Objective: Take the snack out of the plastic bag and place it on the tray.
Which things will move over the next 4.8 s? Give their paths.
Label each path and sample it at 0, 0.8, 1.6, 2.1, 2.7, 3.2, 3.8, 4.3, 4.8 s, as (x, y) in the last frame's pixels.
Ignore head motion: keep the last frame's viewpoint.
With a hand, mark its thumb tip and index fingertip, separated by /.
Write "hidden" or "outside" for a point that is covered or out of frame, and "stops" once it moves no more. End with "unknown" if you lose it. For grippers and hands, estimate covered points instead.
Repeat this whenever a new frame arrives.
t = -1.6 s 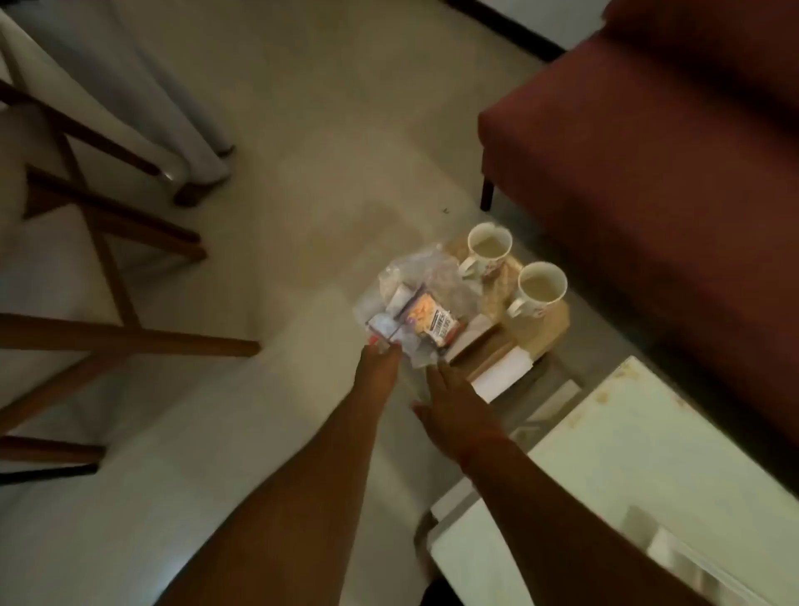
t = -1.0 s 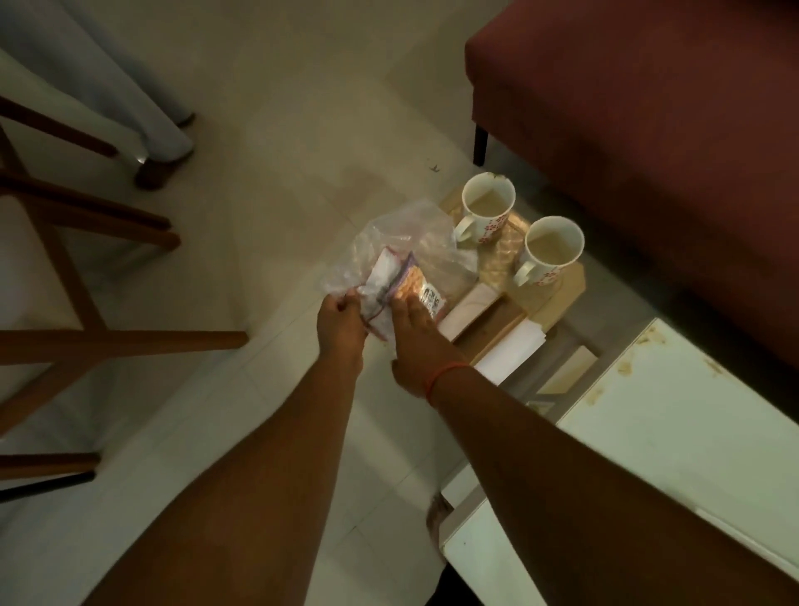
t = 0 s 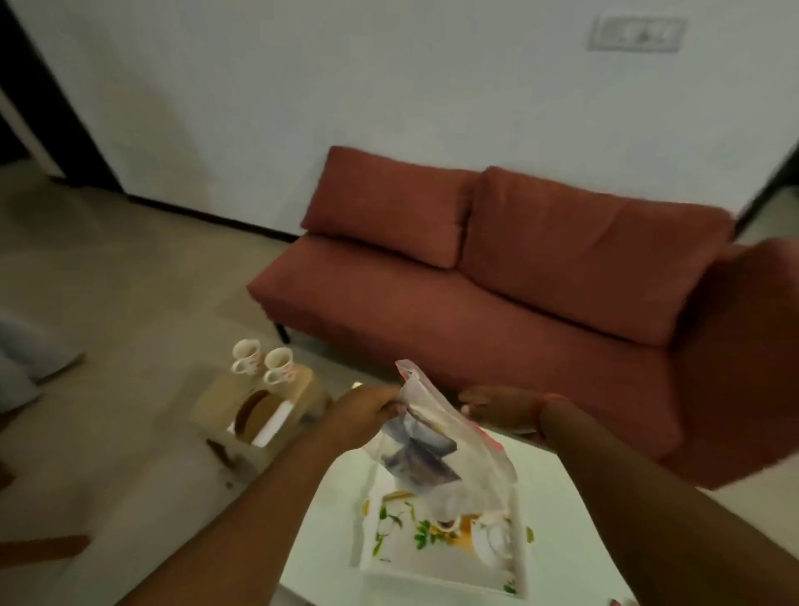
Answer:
clear zip bag with red seal: (443, 447) (521, 424) (474, 451) (514, 455) (509, 449) (531, 424) (539, 403) (555, 398) (520, 420)
black salted peanuts packet: (418, 467) (494, 458) hidden hidden (532, 524) (541, 500) (551, 472) hidden hidden
red and yellow aloo bhujia packet: (422, 434) (484, 409) hidden hidden (491, 480) (496, 460) (503, 437) hidden hidden
left hand: (404, 406)/(407, 412) (458, 344)/(465, 341) (500, 354)/(510, 366) (497, 337)/(511, 347) (456, 309)/(447, 334) (556, 358)/(542, 359) (443, 319)/(441, 323) (525, 341)/(523, 354) (545, 350)/(521, 358)
right hand: (465, 412)/(460, 409) (578, 410)/(597, 413) (518, 427)/(515, 421) (540, 422)/(540, 423) (559, 388)/(563, 395) (577, 365)/(575, 369) (683, 348)/(681, 345) (656, 329)/(651, 327) (631, 324)/(626, 319)

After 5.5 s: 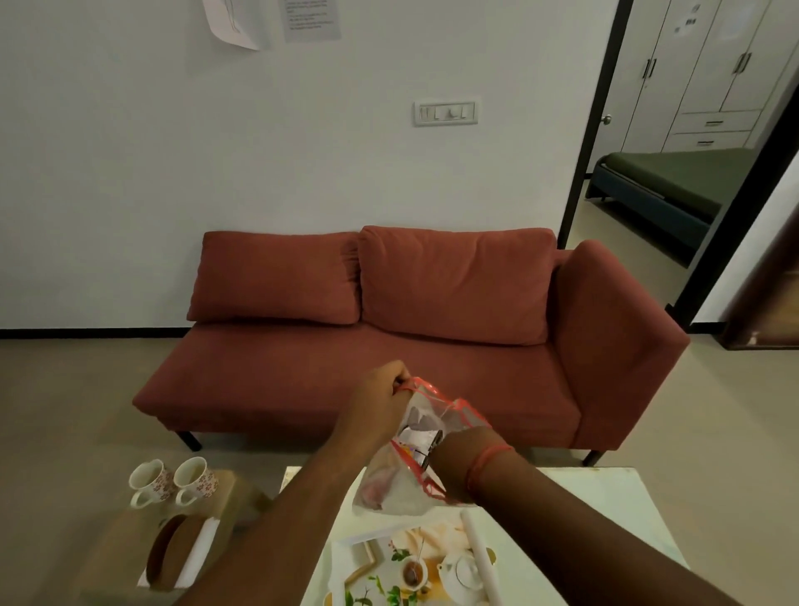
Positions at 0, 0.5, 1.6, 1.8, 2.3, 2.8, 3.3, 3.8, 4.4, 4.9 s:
clear zip bag with red seal: (412, 452) (462, 456) (434, 485) (427, 486) (423, 515) (416, 533) (405, 518) (444, 507) (395, 477) (381, 539)
black salted peanuts packet: (418, 444) hidden hidden hidden hidden (408, 416) (439, 357) (442, 380) (445, 404) (447, 558)
red and yellow aloo bhujia packet: hidden hidden hidden hidden hidden (417, 494) (422, 408) (435, 370) (453, 377) (464, 518)
left hand: (412, 380)/(406, 393) (440, 388)/(443, 400) (428, 402)/(427, 408) (414, 406)/(410, 406) (405, 409)/(398, 411) (385, 397)/(388, 403) (406, 402)/(405, 400) (408, 407)/(409, 407) (371, 423)/(373, 428) (356, 505)/(356, 505)
right hand: (437, 464)/(427, 442) (434, 475)/(428, 452) (432, 447)/(430, 437) (443, 444)/(430, 427) (443, 463)/(418, 440) (430, 471)/(393, 450) (462, 410)/(427, 376) (464, 380)/(450, 344) (455, 396)/(450, 387) (452, 533)/(449, 542)

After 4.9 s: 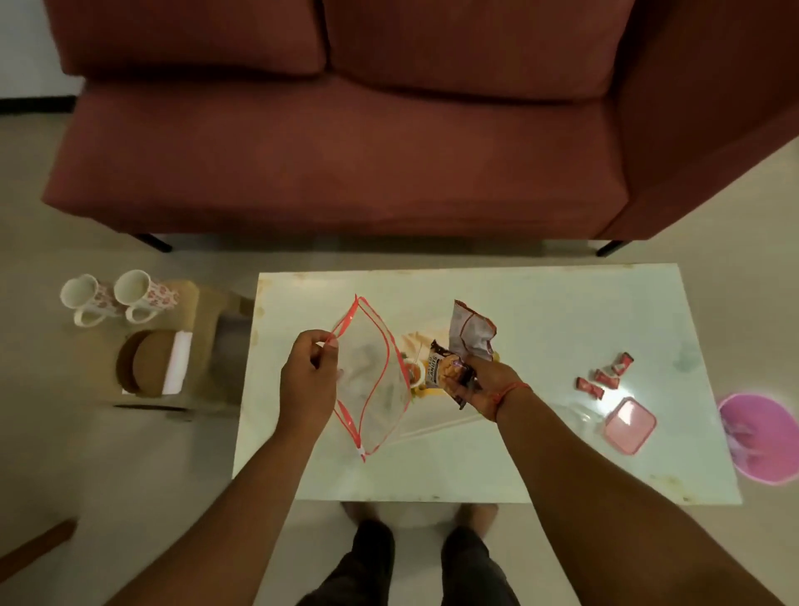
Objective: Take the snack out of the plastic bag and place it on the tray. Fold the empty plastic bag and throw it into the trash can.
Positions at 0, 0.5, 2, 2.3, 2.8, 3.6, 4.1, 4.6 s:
clear zip bag with red seal: (370, 377) (375, 395) (729, 416) (674, 419) (640, 402) (761, 332) hidden hidden
black salted peanuts packet: (449, 371) (452, 390) (468, 390) stops
red and yellow aloo bhujia packet: (472, 331) (457, 350) hidden hidden (462, 348) stops
left hand: (332, 340)/(333, 339) (346, 358)/(345, 358) (678, 451)/(592, 342) (558, 274)/(518, 257) (289, 206)/(302, 106) unknown
right hand: (459, 353)/(454, 359) (455, 369)/(452, 381) outside outside outside unknown

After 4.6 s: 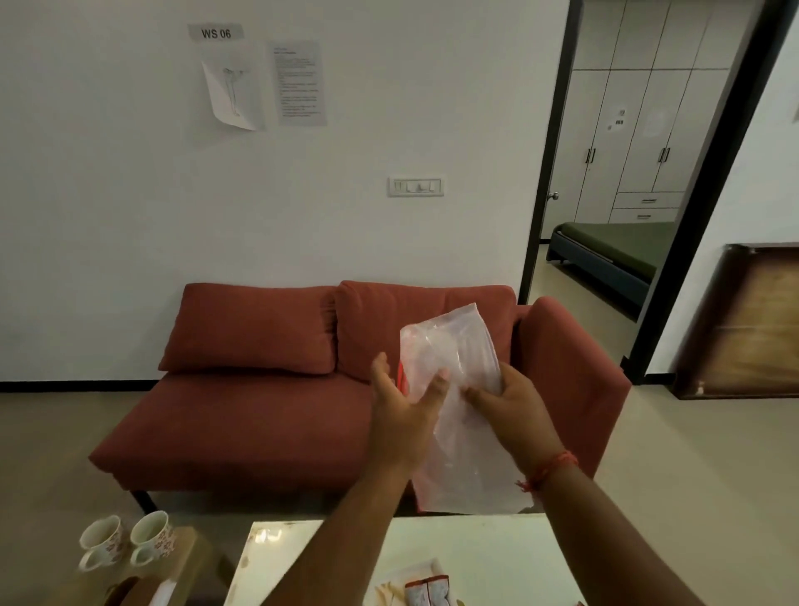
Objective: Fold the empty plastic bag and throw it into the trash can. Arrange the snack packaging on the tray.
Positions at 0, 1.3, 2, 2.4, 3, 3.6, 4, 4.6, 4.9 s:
clear zip bag with red seal: (459, 412) (433, 411) (417, 401) (437, 403) (619, 461) outside outside outside outside
left hand: (448, 368)/(390, 349) (407, 367)/(416, 375) (386, 352)/(395, 365) (416, 397)/(398, 351) (595, 455)/(620, 446) outside outside outside outside/(652, 588)
right hand: (462, 381)/(465, 369) (473, 370)/(462, 378) (432, 381)/(415, 372) (456, 393)/(451, 360) (659, 481)/(657, 458) outside outside outside outside

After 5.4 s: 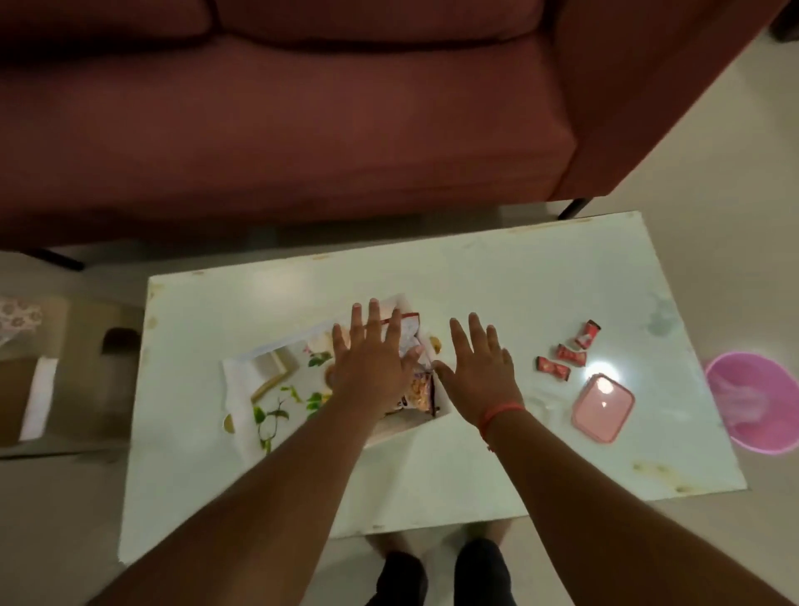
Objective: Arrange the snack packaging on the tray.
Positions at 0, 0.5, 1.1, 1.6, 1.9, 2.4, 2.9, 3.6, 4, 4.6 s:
black salted peanuts packet: (418, 391) (398, 392) (415, 399) (422, 384) (422, 391) stops
red and yellow aloo bhujia packet: (404, 335) (404, 335) (404, 335) (404, 335) (404, 335) (404, 335) (404, 335) (392, 347) (390, 346) (387, 331)
left hand: (419, 345)/(397, 305) (378, 388)/(381, 376) (410, 393)/(418, 370) (408, 413)/(405, 376) (411, 400)/(411, 377) (401, 397)/(404, 401) (407, 400)/(408, 398) (365, 359)/(368, 349) (359, 359)/(364, 345) (358, 352)/(361, 347)
right hand: (437, 359)/(456, 317) (415, 395)/(426, 380) (402, 410)/(410, 383) (447, 398)/(454, 387) (426, 370)/(431, 373) (441, 381)/(442, 383) (441, 374)/(445, 367) (394, 323)/(386, 307) (383, 319)/(376, 315) (410, 331)/(396, 341)

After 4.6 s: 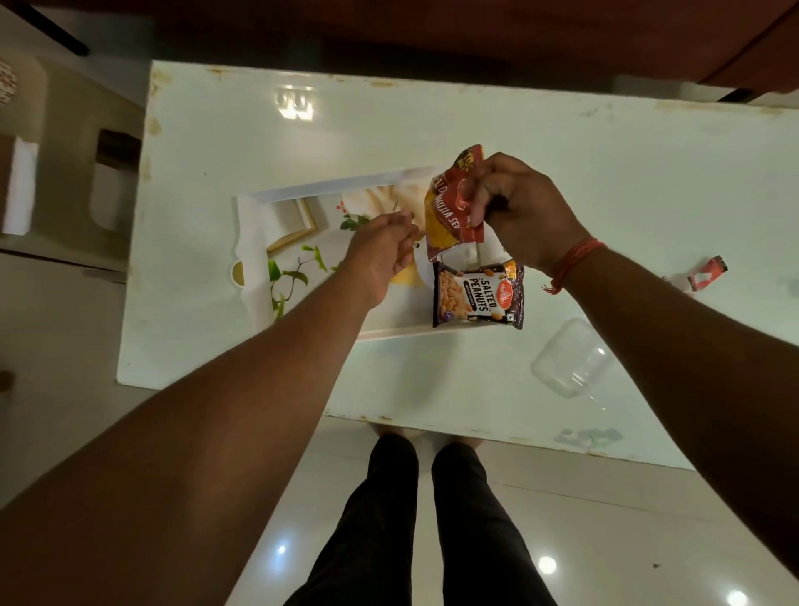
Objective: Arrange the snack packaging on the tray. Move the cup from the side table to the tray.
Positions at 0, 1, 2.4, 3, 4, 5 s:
red and yellow aloo bhujia packet: (454, 204) (472, 212) hidden hidden hidden (463, 205)
white mug with red floral pattern: hidden hidden outside outside outside (367, 193)
white mug with red floral pattern: hidden hidden outside outside (50, 34) (365, 273)
left hand: (408, 222)/(413, 218) (425, 229)/(423, 206) outside outside (15, 37)/outside (360, 239)/(408, 176)
right hand: (490, 208)/(468, 216) (513, 210)/(494, 194) outside outside (138, 101)/(105, 12) (368, 313)/(389, 254)

